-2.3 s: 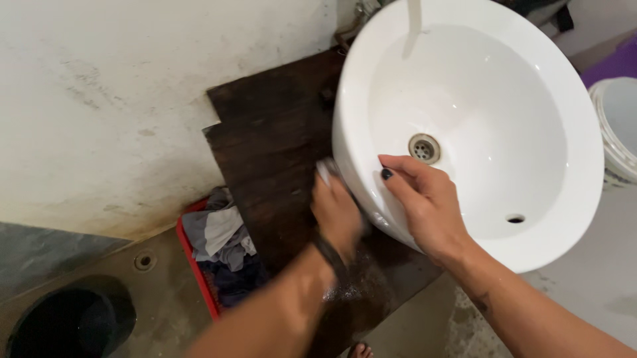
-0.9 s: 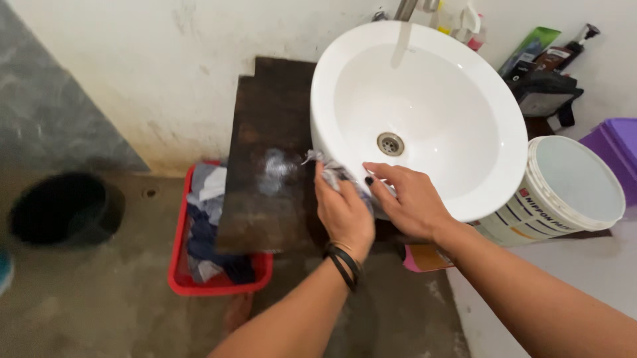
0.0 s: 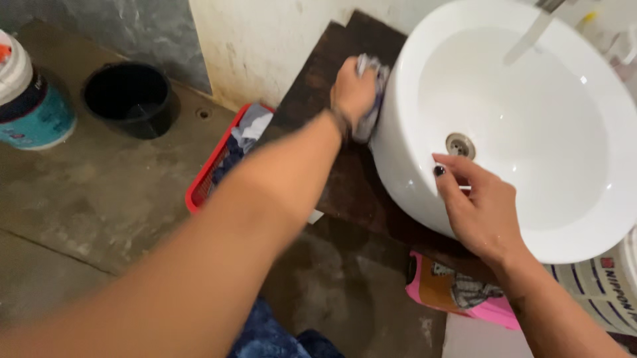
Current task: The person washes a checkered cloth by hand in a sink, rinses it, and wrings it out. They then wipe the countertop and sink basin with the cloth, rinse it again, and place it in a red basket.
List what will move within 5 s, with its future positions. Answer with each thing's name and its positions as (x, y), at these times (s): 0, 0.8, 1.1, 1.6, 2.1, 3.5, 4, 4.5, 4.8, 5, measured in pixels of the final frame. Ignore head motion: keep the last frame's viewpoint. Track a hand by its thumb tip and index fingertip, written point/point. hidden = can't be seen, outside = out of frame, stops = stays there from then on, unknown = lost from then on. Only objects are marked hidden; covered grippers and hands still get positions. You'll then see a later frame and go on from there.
checkered cloth: (370, 94) (409, 230) (367, 138) (398, 155) (410, 212) (382, 174) (487, 272) (499, 280) (419, 269) (376, 256)
white Nippon Paint bucket: (597, 288) (597, 288) (597, 288) (597, 288) (597, 288) (597, 288) (597, 288) (597, 288) (597, 288) (603, 266)
left hand: (371, 76)/(367, 72) (397, 200)/(382, 189) (376, 124)/(372, 128) (408, 145)/(399, 144) (376, 166)/(371, 167) (361, 124)/(375, 129) (428, 226)/(429, 224) (470, 229)/(456, 227) (393, 228)/(401, 229) (347, 214)/(365, 223)
right hand: (442, 175)/(438, 158) (436, 174)/(429, 160) (459, 157)/(438, 163) (489, 148)/(454, 160) (523, 135)/(466, 152) (636, 233)/(564, 226) outside/(603, 247) outside/(595, 314) outside/(613, 289) outside/(601, 285)

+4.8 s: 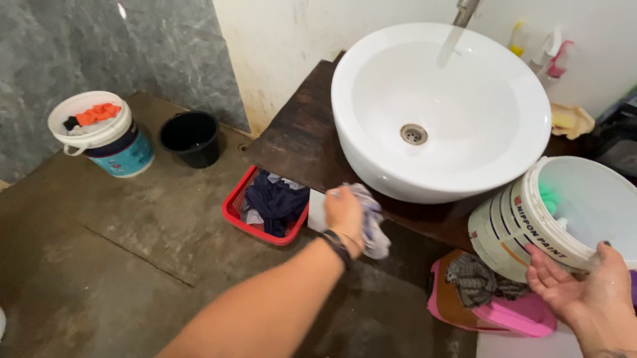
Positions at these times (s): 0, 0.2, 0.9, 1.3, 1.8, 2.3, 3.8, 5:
checkered cloth: (368, 221) (332, 207) (262, 128) (224, 83) (230, 50) (245, 26) (449, 79) (415, 86)
white Nippon Paint bucket: (552, 221) (548, 231) (527, 148) (384, 3) (366, 35) (359, 34) (376, 1) (376, 1)
left hand: (345, 185)/(354, 189) (310, 173)/(321, 179) (243, 98)/(259, 101) (207, 54)/(225, 57) (220, 26)/(231, 26) (239, 5)/(247, 6) (459, 41)/(457, 57) outside
right hand: (600, 248)/(563, 253) (595, 265)/(568, 261) (520, 127)/(503, 136) (428, 7)/(412, 21) (382, 36)/(370, 43) (362, 36)/(357, 38) (472, 44)/(434, 57) (428, 68)/(410, 78)

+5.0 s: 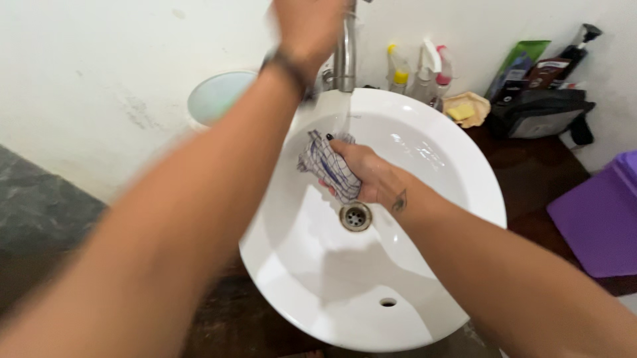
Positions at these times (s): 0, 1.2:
checkered cloth: (329, 165) (360, 160)
left hand: outside/(317, 3) (339, 133)/(339, 145)
right hand: (332, 138)/(317, 158) (377, 142)/(368, 140)

